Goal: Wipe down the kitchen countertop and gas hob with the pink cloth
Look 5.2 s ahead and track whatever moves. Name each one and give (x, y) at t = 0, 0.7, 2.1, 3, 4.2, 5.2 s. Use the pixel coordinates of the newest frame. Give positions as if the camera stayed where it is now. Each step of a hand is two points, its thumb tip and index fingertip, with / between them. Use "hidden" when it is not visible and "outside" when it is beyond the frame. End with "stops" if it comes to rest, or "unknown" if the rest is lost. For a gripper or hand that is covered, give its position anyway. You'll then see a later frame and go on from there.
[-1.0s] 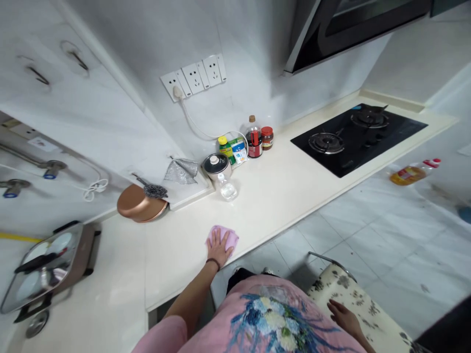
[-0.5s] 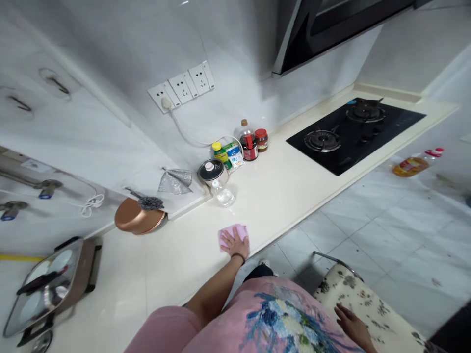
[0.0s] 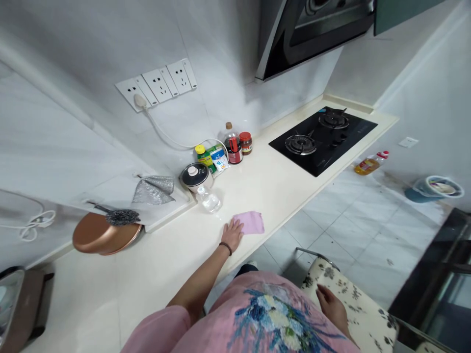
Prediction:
pink cloth: (249, 223) (257, 231) (248, 199) (231, 189) (276, 204) (275, 205)
left hand: (241, 233)/(243, 222) (197, 259)/(192, 249) (204, 264)/(192, 263) (205, 265)/(193, 262) (205, 264)/(193, 261) (218, 207)/(208, 204)

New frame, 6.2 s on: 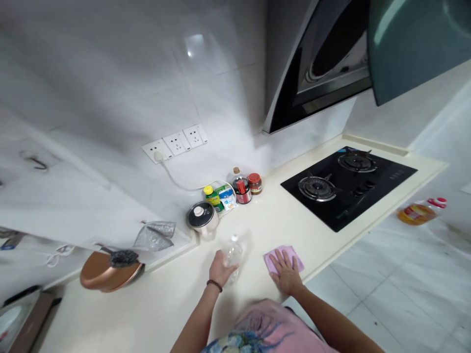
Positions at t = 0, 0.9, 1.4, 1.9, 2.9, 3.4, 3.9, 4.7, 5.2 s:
pink cloth: (283, 261) (251, 238) (242, 230) (233, 223) (255, 236) (227, 281) (300, 252) (268, 278) (335, 239)
clear plastic bottle: (232, 257) (175, 302) stops
left hand: (236, 266)/(226, 255) (183, 328)/(167, 329) outside/(174, 350) outside/(176, 350) outside/(178, 345) outside/(176, 347) outside/(175, 348) outside/(174, 349) (213, 319)/(190, 331)
right hand: (272, 272)/(271, 257) (246, 249)/(243, 238) unknown

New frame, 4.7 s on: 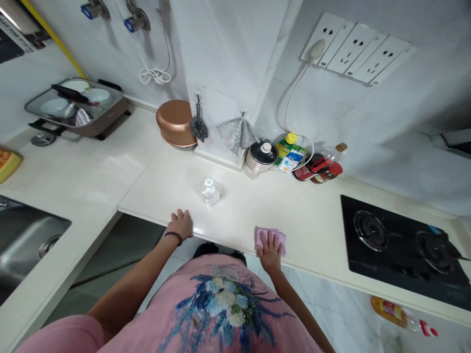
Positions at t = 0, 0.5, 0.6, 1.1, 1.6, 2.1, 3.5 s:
pink cloth: (270, 240) (343, 273) (336, 262) (281, 235) (334, 231) (273, 221) (331, 227)
left hand: (189, 235)/(187, 213) (220, 223)/(201, 214) (225, 226)/(204, 214) (224, 231)/(204, 214) (224, 231)/(205, 214) (224, 231)/(205, 215) (244, 240)/(224, 234)
right hand: (258, 247)/(262, 235) (325, 259)/(330, 253) (323, 251)/(330, 247) (275, 246)/(273, 231) (324, 226)/(330, 223) (265, 230)/(265, 216) (320, 227)/(322, 219)

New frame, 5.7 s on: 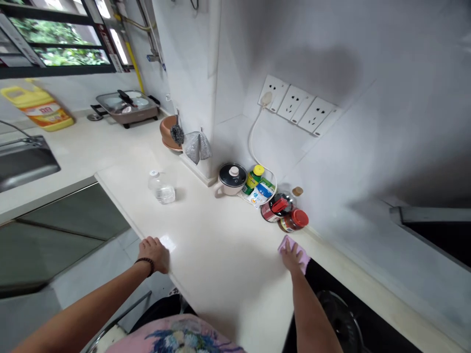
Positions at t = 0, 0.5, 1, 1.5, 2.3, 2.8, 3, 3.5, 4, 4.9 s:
pink cloth: (294, 252) (273, 313) (260, 342) (272, 250) (257, 259) (250, 253) (256, 230) (243, 254) (232, 296) (236, 218)
right hand: (284, 249)/(288, 244) (261, 304)/(267, 291) (245, 337)/(251, 317) (262, 244)/(269, 239) (246, 258)/(251, 249) (239, 252)/(244, 243) (247, 227)/(251, 219) (232, 255)/(236, 245) (215, 302)/(217, 285) (226, 218)/(231, 210)

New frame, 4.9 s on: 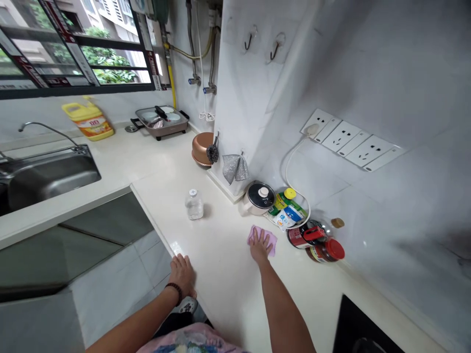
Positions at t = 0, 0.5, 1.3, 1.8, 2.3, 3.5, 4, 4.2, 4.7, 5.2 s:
pink cloth: (262, 240) (254, 322) (221, 286) outside outside outside outside outside outside (295, 294)
right hand: (252, 239)/(256, 231) (239, 329)/(241, 308) (203, 298)/(209, 277) outside (299, 350)/(309, 339) outside outside outside outside (282, 293)/(283, 279)

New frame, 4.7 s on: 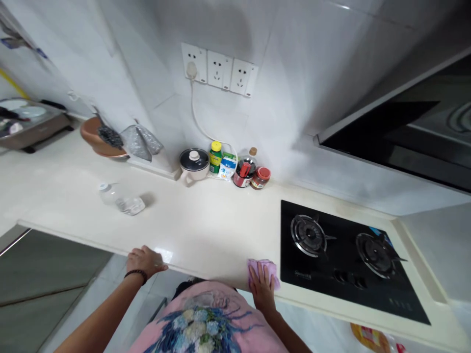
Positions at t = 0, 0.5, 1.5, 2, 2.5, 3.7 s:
pink cloth: (263, 274) (248, 219) (257, 246) (224, 193) (190, 203) (219, 258)
left hand: (165, 267)/(146, 254) (164, 269)/(148, 253) (164, 271)/(145, 252) (166, 272)/(146, 249) (168, 271)/(146, 247) (112, 281)/(119, 277)
right hand: (253, 284)/(249, 269) (240, 224)/(239, 214) (249, 252)/(249, 239) (214, 193)/(218, 187) (181, 211)/(181, 201) (208, 272)/(207, 258)

